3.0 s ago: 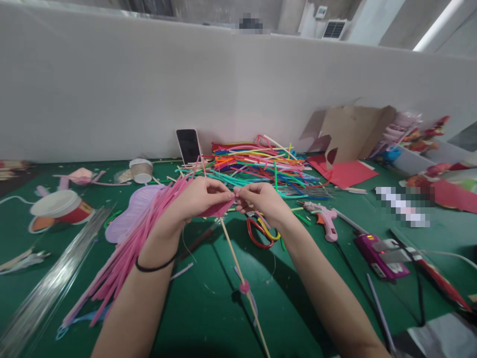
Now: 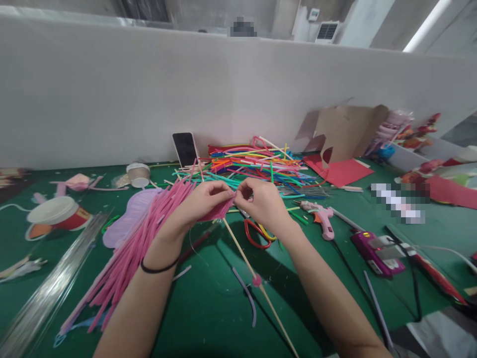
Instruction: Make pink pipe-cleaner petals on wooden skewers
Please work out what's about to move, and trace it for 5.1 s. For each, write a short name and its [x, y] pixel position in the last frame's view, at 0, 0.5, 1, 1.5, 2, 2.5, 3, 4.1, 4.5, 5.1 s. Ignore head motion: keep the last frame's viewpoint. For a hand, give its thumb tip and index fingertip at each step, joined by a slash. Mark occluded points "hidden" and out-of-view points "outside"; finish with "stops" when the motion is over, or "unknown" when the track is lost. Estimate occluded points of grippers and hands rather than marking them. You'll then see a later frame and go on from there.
wooden skewer with pink pipe-cleaner petal: [221, 210] [219, 210] [219, 211] [212, 208] [217, 206] [220, 211] [230, 198] [218, 176] [218, 179] [227, 179]
left hand: [238, 193]/[234, 200] [235, 192]/[235, 196] [239, 193]/[235, 198] [230, 188]/[228, 191] [230, 190]/[229, 192] [236, 194]/[235, 197] [235, 208]/[231, 207] [201, 174]/[208, 169] [223, 180]/[221, 183] [230, 185]/[229, 190]
right hand: [237, 195]/[240, 198] [235, 192]/[235, 195] [236, 193]/[237, 195] [250, 178]/[249, 184] [240, 185]/[239, 191] [236, 195]/[235, 195] [240, 191]/[243, 195] [244, 191]/[239, 194] [242, 191]/[238, 191] [237, 191]/[233, 191]

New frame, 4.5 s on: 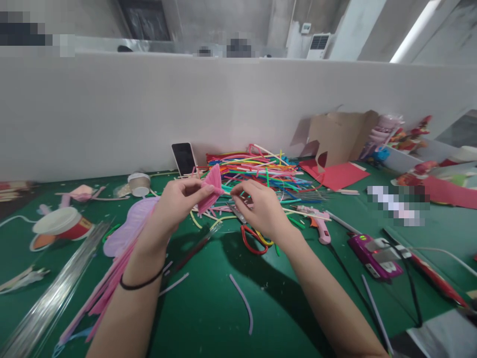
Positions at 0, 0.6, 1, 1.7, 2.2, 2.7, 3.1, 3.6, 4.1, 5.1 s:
wooden skewer with pink pipe-cleaner petal: [213, 187] [221, 187] [223, 184] [220, 184] [218, 184] [219, 192] [220, 191] [218, 194] [223, 189] [219, 196]
left hand: [217, 188]/[216, 191] [224, 193]/[224, 197] [219, 187]/[220, 186] [234, 194]/[224, 187] [231, 195]/[224, 191] [228, 197]/[223, 192] [230, 197]/[226, 193] [233, 202]/[227, 200] [232, 202]/[225, 185] [232, 206]/[227, 199]
right hand: [236, 198]/[232, 198] [231, 198]/[228, 198] [233, 196]/[230, 198] [235, 199]/[229, 198] [234, 200]/[227, 200] [237, 202]/[229, 203] [238, 201]/[229, 203] [236, 203]/[230, 206] [238, 199]/[231, 201] [235, 208]/[228, 209]

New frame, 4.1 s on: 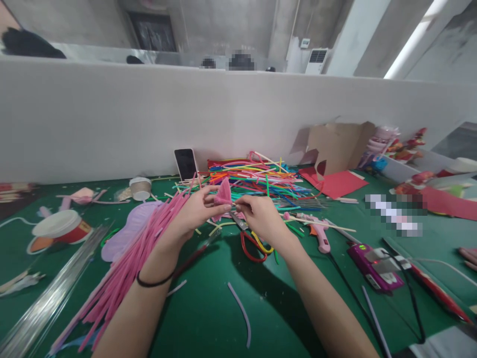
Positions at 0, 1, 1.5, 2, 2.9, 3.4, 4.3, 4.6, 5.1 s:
wooden skewer with pink pipe-cleaner petal: [224, 195] [220, 202] [230, 185] [230, 210] [227, 234] [224, 239] stops
left hand: [233, 209]/[226, 191] [232, 212]/[227, 205] [176, 182]/[195, 178] [201, 217]/[207, 220] [213, 236]/[208, 243] [210, 239]/[208, 248] [202, 237]/[204, 236] [196, 237]/[198, 234] [199, 240]/[201, 237]
right hand: [239, 206]/[231, 208] [235, 214]/[229, 215] [243, 203]/[236, 202] [233, 229]/[226, 228] [255, 225]/[253, 224] [318, 240]/[316, 236] [322, 247]/[323, 247] [296, 248]/[295, 243] [253, 226]/[254, 228]

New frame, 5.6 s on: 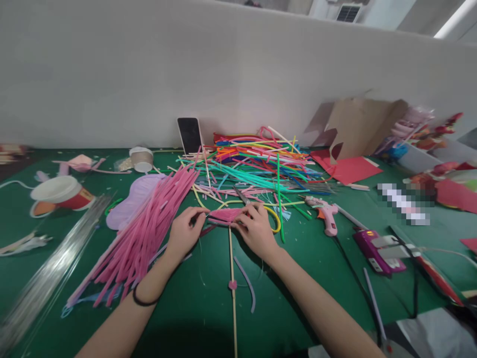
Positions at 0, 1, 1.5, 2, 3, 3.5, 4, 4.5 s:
wooden skewer with pink pipe-cleaner petal: [227, 216] [228, 215] [217, 212] stops
pink pipe cleaner: hidden hidden hidden hidden [263, 203] [276, 205] [261, 213] [256, 214]
left hand: [206, 215]/[209, 214] [208, 223]/[212, 218] [183, 208]/[182, 200] [170, 205]/[167, 205] [216, 233]/[219, 233] [210, 227]/[210, 218] [208, 226]/[207, 225] [208, 227]/[213, 223]
right hand: [234, 224]/[233, 223] [247, 220]/[247, 220] [262, 205]/[263, 204] [260, 207]/[259, 201] [266, 200]/[258, 200] [254, 205]/[249, 209] [244, 216]/[241, 220] [242, 221]/[240, 227]

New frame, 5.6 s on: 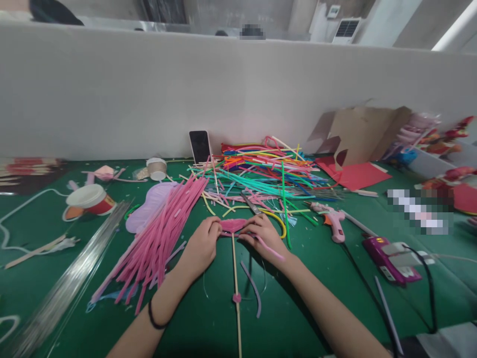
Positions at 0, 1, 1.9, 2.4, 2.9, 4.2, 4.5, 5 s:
pink pipe cleaner: [256, 237] [258, 249] [256, 253] [258, 255] [255, 259] [226, 219] [212, 230] [209, 231]
left hand: [216, 233]/[223, 232] [211, 226]/[210, 229] [223, 239]/[224, 230] [221, 239]/[224, 238] [223, 237]/[230, 234] [228, 239]/[231, 234] [228, 237]/[230, 235] [229, 235]/[226, 231]
right hand: [240, 236]/[240, 235] [239, 238]/[237, 234] [237, 234]/[237, 234] [237, 238]/[236, 236] [235, 239]/[233, 237] [235, 236]/[230, 235] stops

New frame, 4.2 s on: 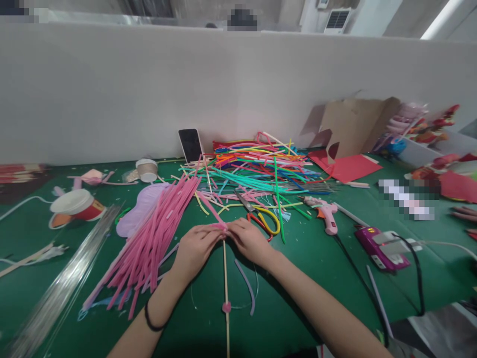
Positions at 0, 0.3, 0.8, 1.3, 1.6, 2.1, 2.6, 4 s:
pink pipe cleaner: [218, 218] [205, 231] [202, 231] [206, 243] [201, 233] [190, 233] [186, 236] [206, 267]
left hand: [221, 238]/[225, 233] [220, 237]/[224, 234] [222, 234]/[219, 230] [222, 236]/[224, 235] [222, 234]/[223, 234] [211, 233]/[210, 232] [207, 234]/[205, 237] [220, 240]/[225, 237]
right hand: [229, 235]/[224, 234] [231, 239]/[223, 237] [227, 237]/[223, 236] [223, 236]/[219, 233] [229, 231]/[225, 230] [241, 230]/[240, 230] [245, 228]/[244, 229] [226, 237]/[226, 235]

